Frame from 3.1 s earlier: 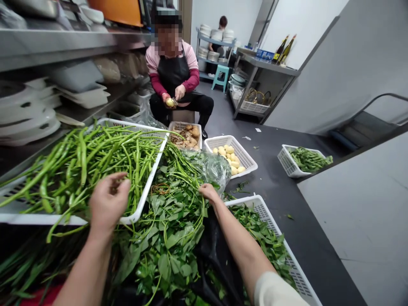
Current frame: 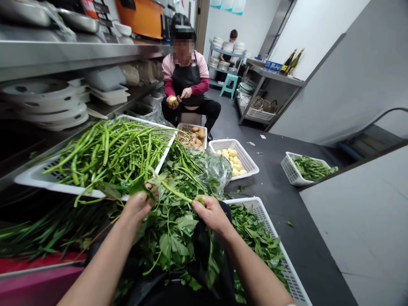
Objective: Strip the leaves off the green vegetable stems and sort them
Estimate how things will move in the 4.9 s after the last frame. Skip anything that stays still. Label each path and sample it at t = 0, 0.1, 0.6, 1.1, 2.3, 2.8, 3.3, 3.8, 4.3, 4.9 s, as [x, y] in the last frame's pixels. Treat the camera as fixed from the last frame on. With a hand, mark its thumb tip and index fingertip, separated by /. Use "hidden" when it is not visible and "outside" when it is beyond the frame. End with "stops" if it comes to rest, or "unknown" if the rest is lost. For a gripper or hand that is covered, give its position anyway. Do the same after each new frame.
leafy green stem: [180, 195] [183, 190] [176, 207] [194, 200] hidden hidden hidden hidden hidden hidden
leafy green stem: hidden hidden hidden hidden [192, 171] [184, 184] [183, 184] [181, 203] [189, 191] [183, 176]
left hand: [164, 185]/[160, 186] [160, 184]/[156, 178] [170, 179]/[170, 183] [181, 201]/[179, 192] [152, 160]/[145, 151] [184, 178]/[183, 182] [177, 182]/[176, 185] unknown
right hand: [193, 201]/[201, 212] [194, 202]/[200, 213] [186, 220]/[195, 232] [203, 220]/[209, 235] [195, 175]/[196, 176] [190, 194]/[184, 194] [188, 195]/[186, 194] [179, 224]/[176, 224] [200, 198]/[197, 203] [193, 200]/[195, 212]

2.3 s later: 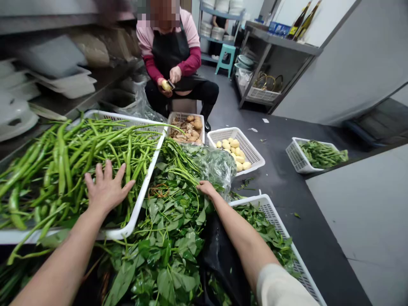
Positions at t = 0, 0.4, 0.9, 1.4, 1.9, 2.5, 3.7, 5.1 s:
leafy green stem: [190, 178] [181, 208] [180, 203] [179, 239] [187, 238] [176, 221] [168, 248] [39, 180]
left hand: [134, 178]/[123, 165] [180, 198]/[179, 203] [172, 204]/[171, 207] unknown
right hand: [194, 184]/[195, 184] [190, 221]/[182, 222] [187, 216]/[184, 214] [178, 271]/[174, 274] [204, 257]/[201, 258] [194, 257]/[199, 273] [184, 219]/[185, 224] [281, 248]/[275, 241]

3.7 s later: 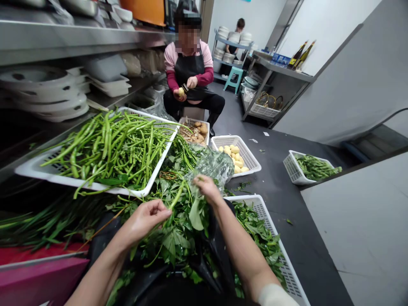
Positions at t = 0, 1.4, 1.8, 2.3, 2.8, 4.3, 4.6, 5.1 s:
leafy green stem: [177, 196] [110, 137] hidden hidden hidden hidden hidden hidden
leafy green stem: hidden hidden hidden [185, 207] [174, 201] [177, 188] [179, 187] [184, 193]
left hand: [176, 213]/[164, 219] [120, 145]/[116, 142] [174, 225]/[180, 218] [186, 184]/[184, 190] [183, 180]/[180, 182] [194, 193]/[187, 201] [190, 196]/[180, 204] [192, 203]/[180, 210]
right hand: [189, 185]/[188, 190] [257, 208]/[255, 207] [185, 195]/[187, 196] [189, 200]/[191, 206] [203, 200]/[201, 194] [192, 199]/[193, 206] [195, 212]/[201, 218] [190, 213]/[198, 219]

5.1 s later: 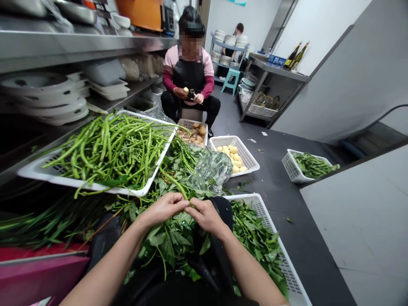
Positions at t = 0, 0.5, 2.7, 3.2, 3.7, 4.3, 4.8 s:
leafy green stem: [180, 190] [190, 186] hidden hidden hidden hidden hidden
clear plastic bag: [211, 172] [211, 172] [211, 172] [211, 172] [214, 164] [210, 157] [215, 159]
left hand: [188, 199]/[177, 206] [193, 208]/[185, 216] [116, 142]/[99, 134] [136, 179]/[138, 182] [168, 206]/[175, 207] [176, 190]/[179, 187] [184, 197]/[192, 191]
right hand: [186, 208]/[194, 214] [190, 197]/[198, 206] [253, 207]/[255, 201] [186, 172]/[185, 167] [216, 179]/[216, 179] [187, 152]/[184, 151] [223, 160]/[223, 159]

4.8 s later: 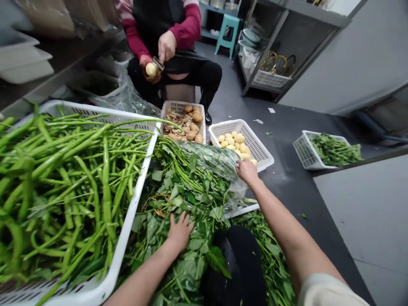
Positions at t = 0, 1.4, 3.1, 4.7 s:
leafy green stem: hidden [195, 218] outside hidden
clear plastic bag: [224, 170] [229, 185] stops
left hand: [186, 238]/[197, 221] outside unknown
right hand: [236, 168]/[235, 165] [192, 248]/[186, 244] unknown

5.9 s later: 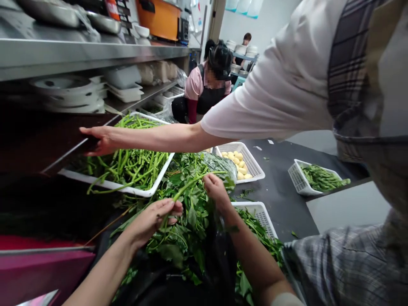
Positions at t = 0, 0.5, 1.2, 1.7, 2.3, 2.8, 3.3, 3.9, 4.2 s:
leafy green stem: [185, 187] [175, 185] [174, 186] [168, 196] [123, 135] hidden hidden hidden hidden
leafy green stem: hidden hidden hidden hidden hidden [197, 177] [194, 174] [171, 159] [166, 159]
left hand: [179, 203]/[180, 208] [174, 201]/[177, 199] [157, 211]/[162, 211] [158, 220]/[165, 222] [124, 143]/[126, 147] [155, 166]/[155, 160] [191, 163]/[189, 163] [185, 167]/[178, 171] [180, 172]/[173, 177]
right hand: [200, 180]/[203, 187] [165, 221]/[169, 221] [192, 182]/[202, 173] [170, 188]/[178, 182] [149, 214]/[150, 190] [200, 178]/[201, 181] [195, 180]/[194, 185] [197, 200]/[195, 204] [193, 193]/[195, 197]

